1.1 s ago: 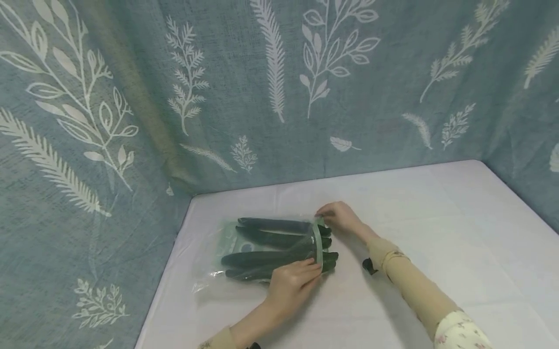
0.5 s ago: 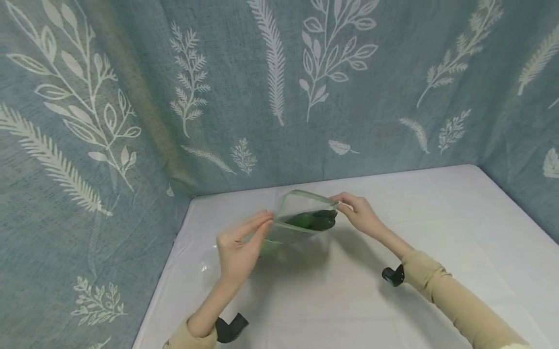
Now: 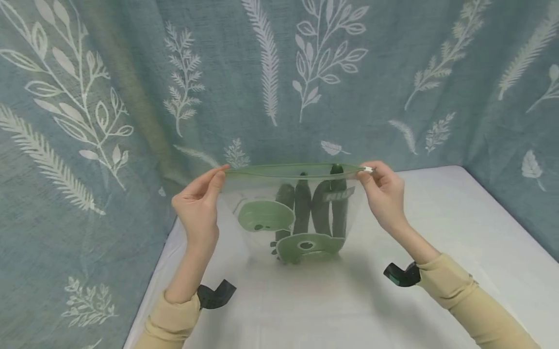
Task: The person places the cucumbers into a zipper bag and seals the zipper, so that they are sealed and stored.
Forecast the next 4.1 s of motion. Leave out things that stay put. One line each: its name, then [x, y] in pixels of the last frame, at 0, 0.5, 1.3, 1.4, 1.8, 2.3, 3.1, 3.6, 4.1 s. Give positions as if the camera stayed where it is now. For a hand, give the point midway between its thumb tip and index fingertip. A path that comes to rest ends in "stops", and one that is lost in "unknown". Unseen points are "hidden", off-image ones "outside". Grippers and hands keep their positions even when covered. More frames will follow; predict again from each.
clear zipper bag with green print: [294, 213] [303, 213] [324, 221] [325, 222] [325, 225] [322, 221] [311, 221] [308, 225] hidden
bunch of dark green cucumbers: [313, 208] [311, 211] [320, 234] [322, 234] [322, 239] [319, 230] [309, 219] [299, 221] hidden
left hand: [218, 170] [232, 167] [361, 189] [358, 191] [348, 191] [316, 183] [229, 167] [225, 177] unknown
right hand: [341, 172] [342, 176] [349, 188] [349, 192] [344, 195] [350, 189] [367, 181] [349, 201] unknown

